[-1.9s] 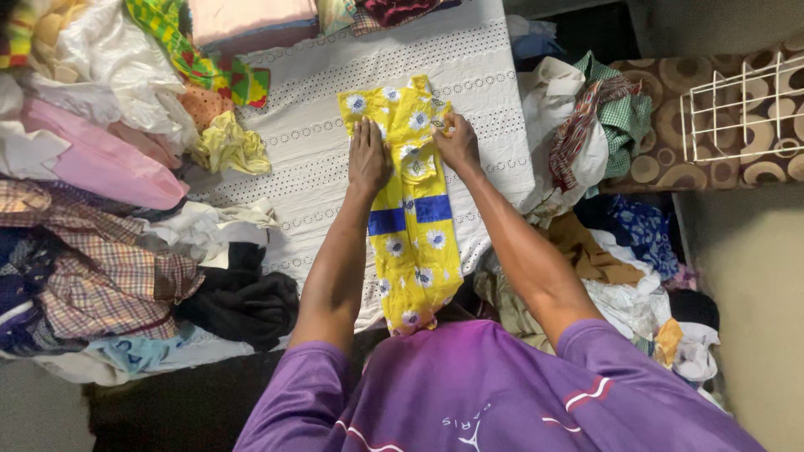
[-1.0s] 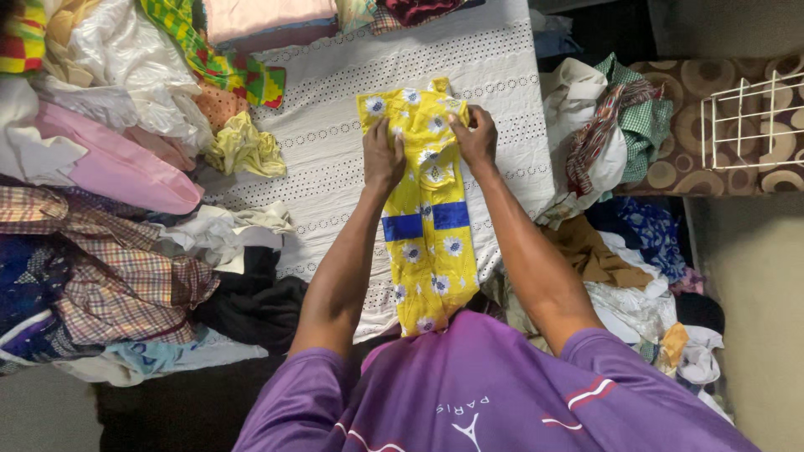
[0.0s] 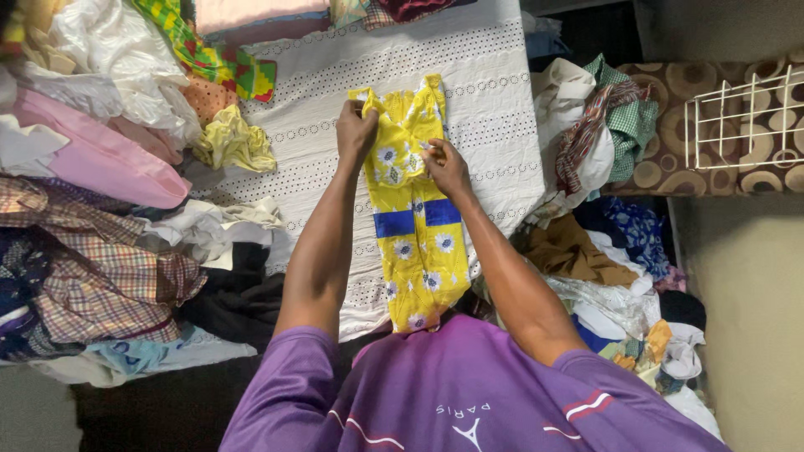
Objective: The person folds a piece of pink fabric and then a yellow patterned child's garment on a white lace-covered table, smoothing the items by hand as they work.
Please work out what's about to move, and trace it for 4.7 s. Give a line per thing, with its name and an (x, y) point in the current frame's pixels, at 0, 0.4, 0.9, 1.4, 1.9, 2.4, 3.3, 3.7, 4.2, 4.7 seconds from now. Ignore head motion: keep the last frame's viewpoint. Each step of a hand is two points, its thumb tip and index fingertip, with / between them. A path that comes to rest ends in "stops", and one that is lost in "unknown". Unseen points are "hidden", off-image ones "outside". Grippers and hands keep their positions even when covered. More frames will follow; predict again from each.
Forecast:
yellow floral child's garment with blue band: (413, 206) (414, 205) (413, 202) (413, 204) (410, 203) (404, 219) (393, 242) (412, 247) (410, 243) (409, 265)
left hand: (373, 106)/(366, 108) (371, 93)/(366, 96) (378, 119)/(362, 113) (401, 136)/(404, 120) (408, 137)/(386, 105) (377, 237)/(350, 220) (373, 313)/(364, 309) (402, 335)/(396, 329) (400, 341)/(395, 332) (387, 312)/(390, 305)
right hand: (421, 154)/(429, 140) (420, 161)/(424, 167) (421, 159)/(425, 164) (421, 159)/(424, 163) (419, 161)/(425, 161) (450, 214)/(455, 207) (440, 272)/(440, 270) (455, 301)/(452, 299) (461, 322)/(460, 310) (469, 310)/(463, 297)

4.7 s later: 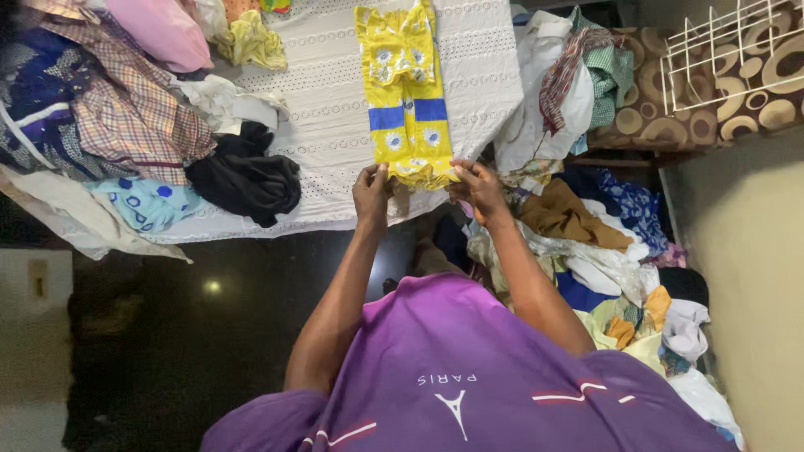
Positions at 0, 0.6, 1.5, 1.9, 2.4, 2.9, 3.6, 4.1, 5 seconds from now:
yellow floral child's garment with blue band: (406, 107) (396, 77) (394, 59) (392, 59) (396, 73) (400, 93) (396, 98) (404, 121) (400, 110)
left hand: (383, 165)/(386, 165) (367, 105)/(369, 107) (406, 104)/(393, 75) (386, 106)/(362, 87) (383, 155)/(366, 133) (365, 167)/(359, 167) (370, 171)/(371, 182) (367, 174)/(380, 177) (353, 77)/(367, 77)
right hand: (458, 170)/(453, 164) (442, 100)/(436, 101) (410, 107)/(413, 78) (409, 105)/(420, 76) (412, 147)/(415, 122) (443, 166)/(452, 161) (437, 162)/(441, 164) (460, 168)/(452, 161) (425, 76)/(424, 74)

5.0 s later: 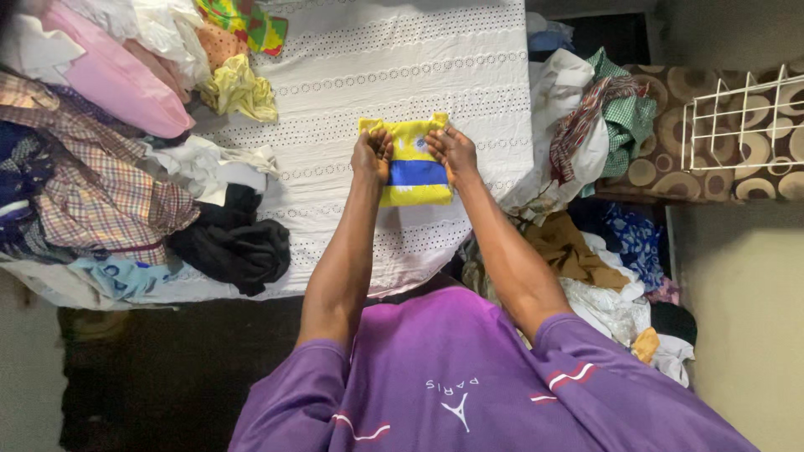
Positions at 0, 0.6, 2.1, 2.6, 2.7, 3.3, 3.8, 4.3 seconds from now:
yellow floral child's garment with blue band: (410, 161) (405, 157) (407, 175) (401, 182) (406, 183) (403, 199) (405, 199) (410, 206)
left hand: (362, 127)/(377, 128) (405, 177)/(397, 152) (378, 197)/(362, 198) (415, 206)/(403, 180) (430, 214)/(405, 172) (398, 203)/(396, 187) (398, 209)/(393, 187) (372, 214)/(366, 212)
right hand: (438, 131)/(436, 126) (405, 158)/(412, 134) (403, 199)/(421, 173) (423, 185)/(405, 182) (436, 184)/(407, 184) (443, 200)/(455, 191) (411, 210)/(425, 184) (449, 205)/(457, 205)

